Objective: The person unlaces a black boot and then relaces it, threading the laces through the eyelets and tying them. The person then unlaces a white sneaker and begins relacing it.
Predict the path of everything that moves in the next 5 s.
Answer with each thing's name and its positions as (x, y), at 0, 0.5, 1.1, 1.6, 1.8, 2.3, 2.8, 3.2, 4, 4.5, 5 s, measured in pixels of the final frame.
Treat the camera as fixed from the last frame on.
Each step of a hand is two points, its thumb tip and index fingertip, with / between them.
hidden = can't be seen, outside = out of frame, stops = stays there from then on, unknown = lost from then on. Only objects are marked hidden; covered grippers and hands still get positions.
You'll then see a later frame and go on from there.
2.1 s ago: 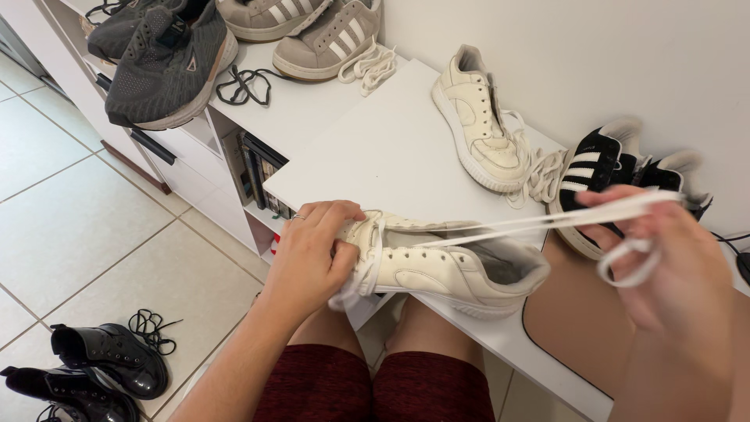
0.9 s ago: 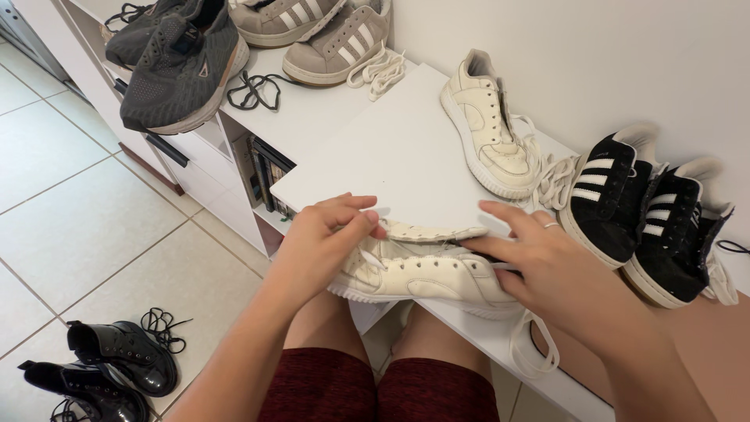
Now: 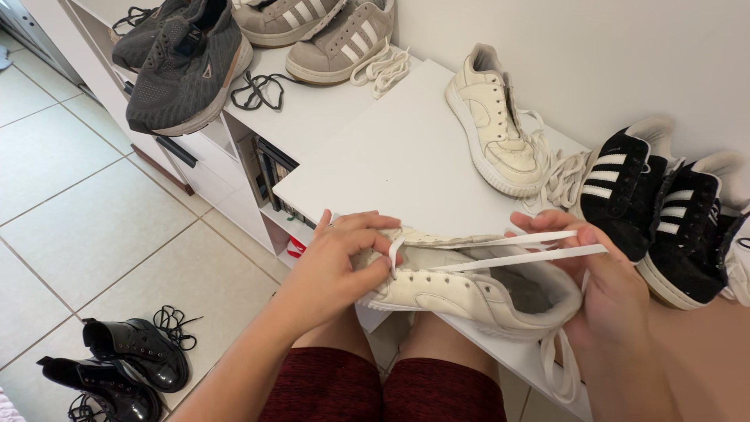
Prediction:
white sneaker: (463, 284) (470, 289) (483, 349) (536, 406) outside outside (433, 235) (452, 235) (432, 232) (425, 228) (459, 289)
white shoelace: (516, 251) (522, 252) (538, 291) (537, 253) (546, 242) (655, 319) outside outside hidden hidden outside
left hand: (384, 267)/(387, 265) (400, 282)/(398, 222) (475, 287)/(486, 233) (487, 221)/(504, 208) (426, 176)/(443, 170) (491, 335)/(540, 211) (491, 266)/(507, 189) (483, 256)/(494, 171) (492, 239)/(485, 177) (489, 241)/(471, 148) (494, 300)/(489, 277)
right hand: (588, 223)/(542, 226) (606, 236)/(587, 268) (577, 320)/(567, 327) (596, 290)/(542, 304) (664, 318)/(603, 354) outside unknown

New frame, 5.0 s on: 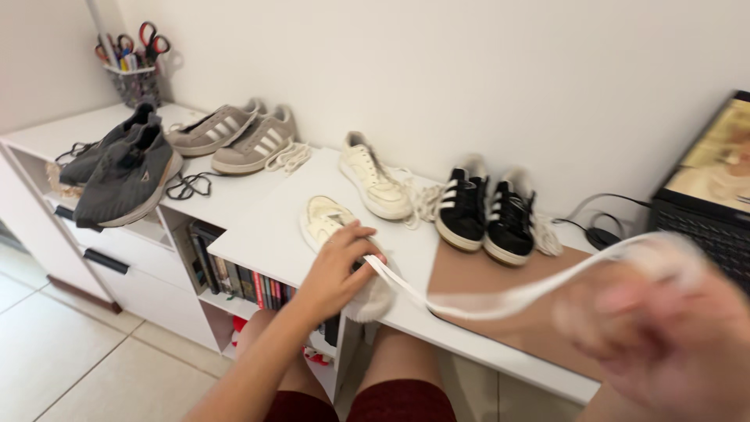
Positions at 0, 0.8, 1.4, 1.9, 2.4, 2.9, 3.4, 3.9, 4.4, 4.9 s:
white sneaker: (346, 256) (328, 220) (365, 253) (361, 264) stops
white shoelace: (504, 305) (356, 207) (404, 236) (391, 237) (381, 233) (390, 237) (375, 234) (364, 250) (365, 243) (364, 243)
left hand: (376, 267)/(374, 256) (359, 253)/(362, 234) (347, 258)/(351, 230) (370, 231)/(372, 224) (380, 212)/(385, 210) (391, 219)/(399, 223) (339, 205)/(355, 209) (309, 217)/(309, 221) (358, 242)/(349, 250) (358, 251)/(343, 262)
right hand: (645, 306)/(590, 317) (357, 206)/(360, 204) (429, 234)/(429, 235) (416, 252)/(411, 249) (374, 279)/(373, 275) (403, 243)/(400, 232) (423, 239)/(415, 244) (409, 278)/(399, 269) (375, 247)/(379, 249) (375, 241)/(374, 236)

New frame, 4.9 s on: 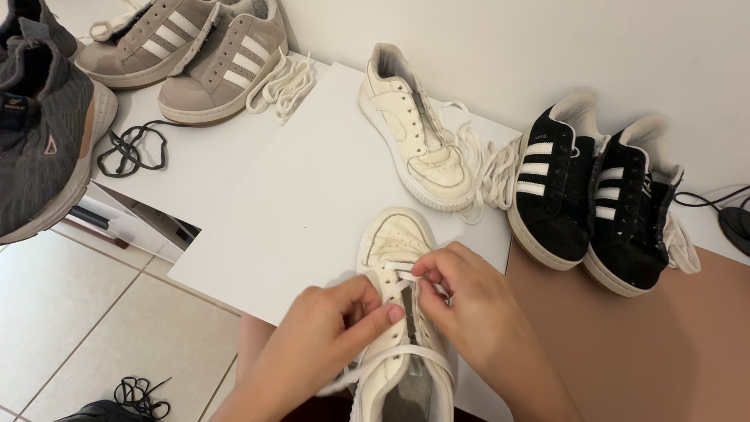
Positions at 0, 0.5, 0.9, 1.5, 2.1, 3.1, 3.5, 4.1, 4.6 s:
white sneaker: (404, 328) (406, 329) (405, 337) (402, 346) (401, 353) (409, 338) (409, 336) (399, 333) (415, 340)
white shoelace: (402, 287) (405, 289) (399, 283) (399, 325) (384, 322) (417, 291) (418, 291) (369, 299) (372, 328)
left hand: (394, 311)/(369, 323) (399, 289)/(372, 308) (407, 268)/(377, 291) (405, 285)/(363, 284) (379, 276)/(363, 286) (403, 283)/(374, 287) (399, 293)/(381, 309) (351, 316)/(359, 334) (371, 403)/(390, 388)
right hand: (421, 285)/(419, 270) (424, 278)/(421, 265) (429, 276)/(424, 264) (417, 283)/(413, 269) (397, 287)/(404, 276) (437, 298)/(440, 284) (443, 312)/(443, 307) (392, 291)/(395, 267) (462, 348)/(448, 301)

